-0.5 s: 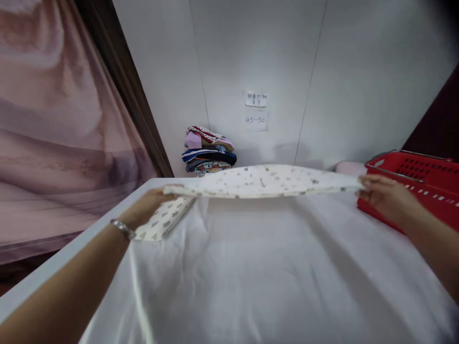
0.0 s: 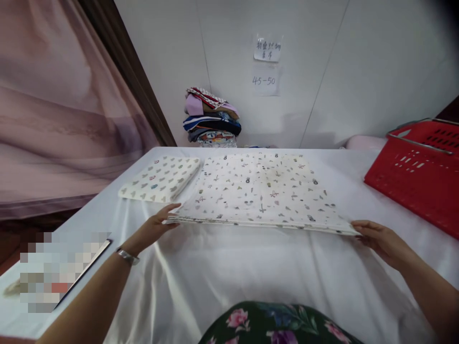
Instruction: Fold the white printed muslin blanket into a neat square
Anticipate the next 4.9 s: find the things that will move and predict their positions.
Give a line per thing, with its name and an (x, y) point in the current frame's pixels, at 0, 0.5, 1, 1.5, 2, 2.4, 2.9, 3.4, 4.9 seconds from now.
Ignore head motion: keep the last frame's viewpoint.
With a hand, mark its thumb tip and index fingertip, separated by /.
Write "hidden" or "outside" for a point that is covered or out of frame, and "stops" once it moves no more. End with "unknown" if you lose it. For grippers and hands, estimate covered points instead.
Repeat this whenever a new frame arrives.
right hand: (354, 227)/(351, 223) (347, 236)/(343, 232) (293, 234)/(287, 231) (289, 230)/(283, 229) (290, 232)/(283, 233) (289, 234)/(284, 235) (290, 230)/(283, 229) (292, 229)/(284, 228) (287, 235)/(281, 231)

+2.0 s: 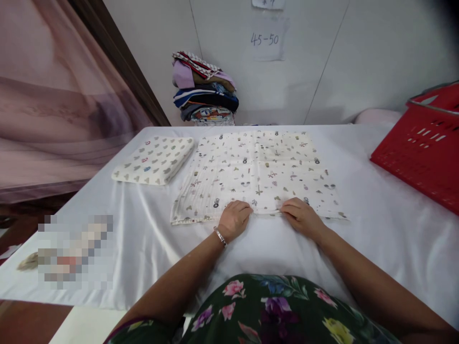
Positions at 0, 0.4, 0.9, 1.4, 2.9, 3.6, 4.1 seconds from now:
left hand: (249, 212)/(253, 213) (252, 215)/(254, 214) (254, 215)/(254, 213) (255, 215)/(256, 211) (256, 213)/(257, 214) (251, 213)/(257, 214) (257, 218)/(259, 215)

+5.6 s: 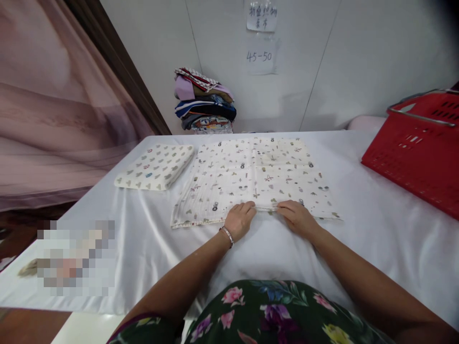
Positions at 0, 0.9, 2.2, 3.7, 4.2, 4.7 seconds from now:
left hand: (249, 213)/(254, 214) (260, 216)/(263, 216) (263, 217)/(265, 221) (269, 215)/(272, 218) (272, 220)/(274, 224) (273, 220)/(280, 216)
right hand: (285, 213)/(276, 214) (281, 217)/(274, 212) (282, 215)/(277, 217) (331, 211)/(339, 216) (341, 203)/(344, 203) (341, 210)/(341, 209)

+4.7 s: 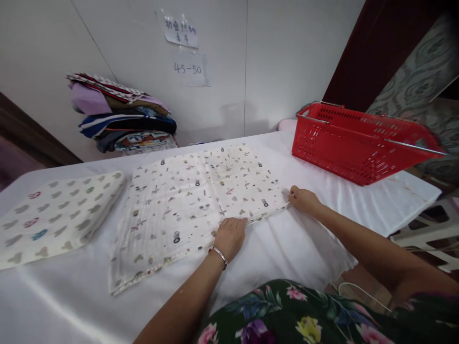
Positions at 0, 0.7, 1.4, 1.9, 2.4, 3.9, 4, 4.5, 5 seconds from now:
white printed muslin blanket: (204, 191) (212, 193) (210, 198) (206, 199) (204, 204) (191, 210) (191, 210) (198, 207) (202, 208)
left hand: (241, 228)/(246, 222) (242, 231)/(243, 223) (134, 279)/(145, 261) (116, 293)/(115, 279) (132, 282)/(121, 288) (103, 296)/(99, 290) (99, 295)/(97, 290) (105, 294)/(101, 288) (107, 295)/(103, 289)
right hand: (290, 197)/(290, 196) (246, 230)/(244, 229) (247, 234)/(245, 228) (248, 233)/(245, 227) (200, 266)/(191, 258) (120, 289)/(108, 294) (121, 290)/(107, 293) (138, 287)/(126, 287) (192, 262)/(186, 261)

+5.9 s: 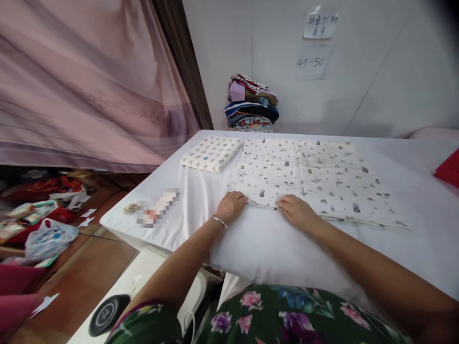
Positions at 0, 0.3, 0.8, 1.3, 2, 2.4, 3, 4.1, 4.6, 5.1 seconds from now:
left hand: (246, 203)/(249, 202) (249, 202)/(251, 202) (246, 199)/(250, 199) (246, 205)/(250, 203) (244, 199)/(249, 196) (245, 190)/(249, 189) (248, 198)/(250, 200) (246, 194)/(247, 199) (240, 203)/(248, 205) (244, 199)/(252, 197)
right hand: (282, 207)/(276, 208) (281, 206)/(276, 205) (286, 205)/(277, 202) (287, 212)/(277, 209) (287, 209)/(278, 206) (292, 197)/(282, 194) (286, 205)/(280, 205) (294, 204)/(284, 206) (294, 213)/(282, 214) (287, 212)/(282, 212)

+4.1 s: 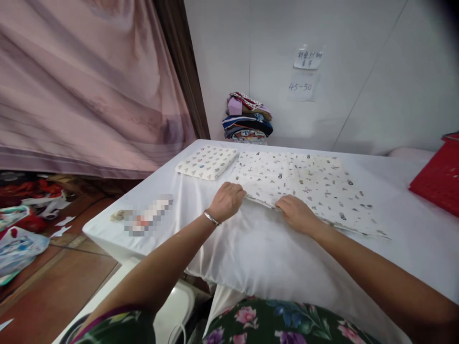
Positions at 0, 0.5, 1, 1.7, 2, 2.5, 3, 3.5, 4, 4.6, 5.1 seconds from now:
left hand: (241, 201)/(242, 206) (235, 211)/(243, 213) (239, 208)/(247, 206) (237, 212)/(242, 214) (236, 211)/(242, 213) (236, 211)/(241, 213) (241, 210)/(239, 214) (240, 211)/(238, 214) (229, 214)/(237, 213) (230, 210)/(238, 209) (235, 211)/(242, 208)
right hand: (287, 212)/(278, 214) (287, 221)/(275, 223) (280, 220)/(276, 220) (285, 223)/(276, 226) (281, 210)/(274, 208) (275, 177)/(279, 170) (255, 164)/(257, 159) (240, 162)/(242, 158) (294, 180)/(294, 175) (380, 222)/(380, 218) (378, 221)/(382, 214)

